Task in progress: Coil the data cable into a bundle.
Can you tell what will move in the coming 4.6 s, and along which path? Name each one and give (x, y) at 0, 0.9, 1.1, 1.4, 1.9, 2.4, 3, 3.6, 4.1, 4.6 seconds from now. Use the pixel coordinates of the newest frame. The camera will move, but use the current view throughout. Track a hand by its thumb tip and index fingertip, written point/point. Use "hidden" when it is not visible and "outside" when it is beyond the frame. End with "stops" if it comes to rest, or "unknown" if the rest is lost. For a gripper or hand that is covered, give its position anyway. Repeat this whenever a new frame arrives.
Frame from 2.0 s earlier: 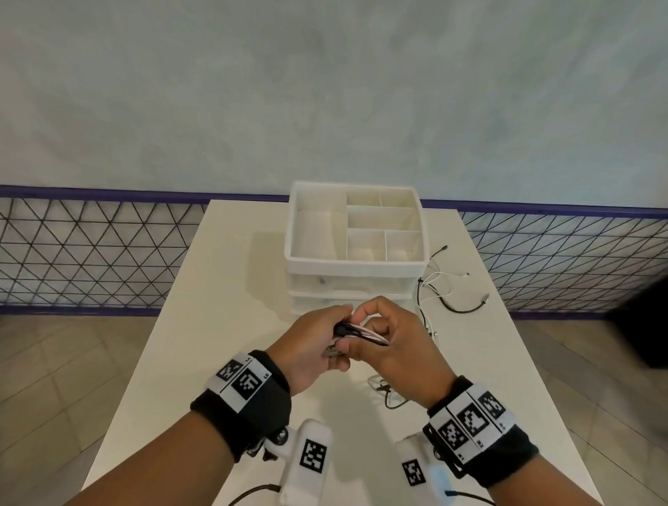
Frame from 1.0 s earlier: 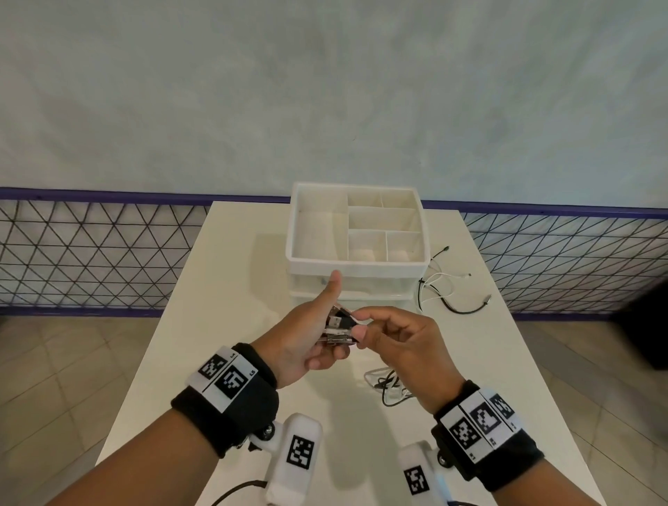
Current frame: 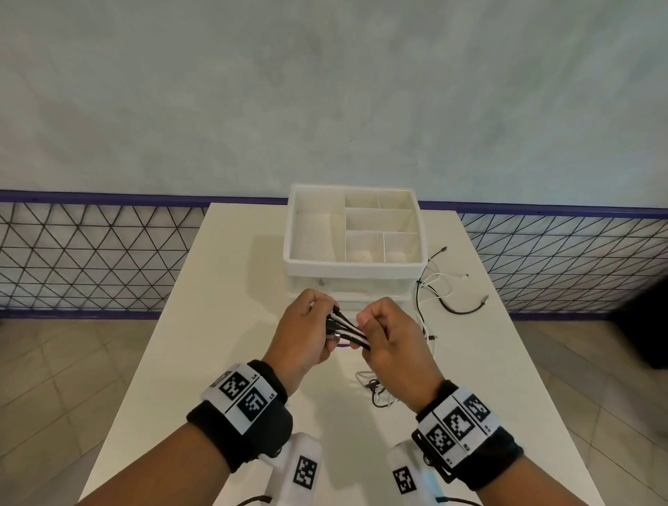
black and white data cables: (347, 330) (338, 329) (340, 331) (373, 334) (370, 320) (344, 297) (351, 298) (341, 229) (306, 280) (333, 328)
left hand: (326, 306)/(336, 312) (321, 305)/(323, 315) (330, 303)/(328, 321) (390, 303)/(381, 316) (362, 313)/(328, 337) (291, 248)/(270, 277) (337, 259)/(312, 289) (319, 217)/(302, 255) (291, 207)/(301, 253) (380, 343)/(361, 343)
right hand: (361, 317)/(361, 328) (342, 327)/(327, 330) (354, 324)/(356, 344) (347, 335)/(344, 345) (385, 316)/(362, 309) (453, 317)/(452, 329) (360, 305)/(361, 240) (374, 244)/(363, 253) (341, 300)/(321, 261) (351, 303)/(349, 302)

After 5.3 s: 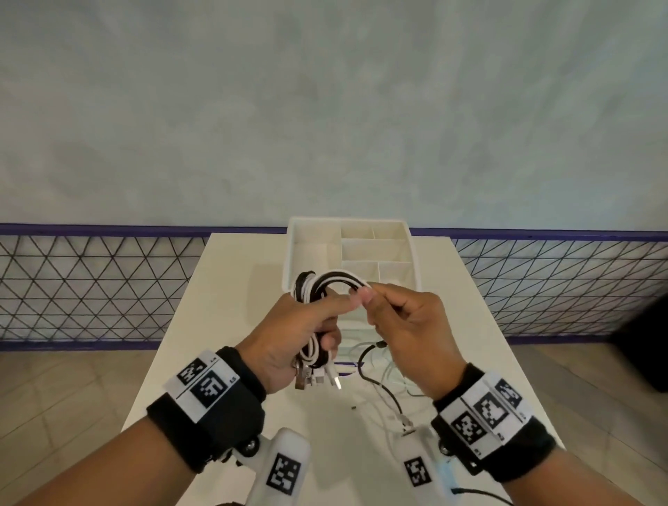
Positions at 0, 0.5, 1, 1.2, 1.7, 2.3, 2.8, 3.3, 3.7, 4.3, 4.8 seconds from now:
black and white data cables: (317, 321) (309, 313) (326, 351) (329, 355) (341, 361) (339, 358) (321, 319) (312, 318) (316, 333) (344, 345) (332, 335)
left hand: (360, 296)/(338, 317) (317, 254)/(323, 289) (375, 312)/(337, 353) (372, 311)/(357, 357) (366, 402)/(368, 365) (366, 387)/(362, 382) (360, 295)/(344, 311) (318, 264)/(321, 282) (360, 302)/(331, 333) (365, 380)/(367, 348) (368, 327)/(373, 336)
right hand: (369, 289)/(354, 305) (330, 338)/(335, 303) (334, 384)/(323, 378) (337, 385)/(330, 377) (349, 382)/(336, 362) (360, 370)/(362, 361) (380, 296)/(358, 287) (337, 355)/(334, 298) (351, 369)/(349, 373) (367, 355)/(362, 344) (357, 323)/(352, 313)

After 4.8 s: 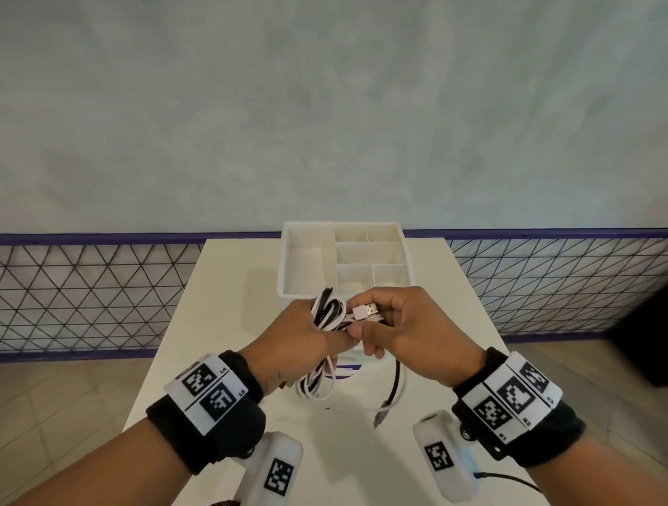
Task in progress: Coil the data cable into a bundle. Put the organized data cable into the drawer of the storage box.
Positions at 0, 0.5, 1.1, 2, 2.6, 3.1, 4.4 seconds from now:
black and white data cables: (326, 339) (314, 323) (320, 318) (317, 321) (327, 319) (333, 308) (350, 353)
left hand: (361, 330)/(366, 339) (343, 295)/(337, 303) (358, 292)/(350, 295) (344, 302)/(339, 313) (349, 302)/(347, 300) (356, 303)/(360, 291) (366, 320)/(364, 324)
right hand: (351, 326)/(346, 316) (376, 287)/(360, 290) (347, 324)/(333, 316) (374, 316)/(352, 311) (370, 324)/(351, 307) (333, 362)/(321, 300) (336, 381)/(316, 349)

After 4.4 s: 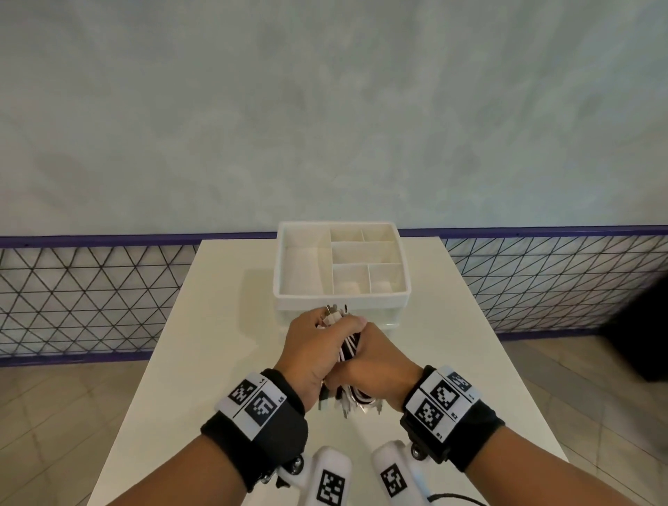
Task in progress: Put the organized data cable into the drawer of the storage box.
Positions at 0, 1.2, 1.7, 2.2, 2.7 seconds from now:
black and white data cables: (347, 353) (337, 347) (339, 367) (344, 375) (350, 375)
clear plastic drawer: hidden (322, 377) (335, 385) stops
left hand: (362, 320)/(360, 324) (353, 400)/(355, 413) (333, 365)/(335, 369) (343, 363)/(345, 366) (344, 370)/(347, 355)
right hand: (333, 381)/(313, 349) (329, 384)/(343, 352) (322, 397)/(331, 383) (352, 378)/(340, 365) (372, 375)/(352, 375)

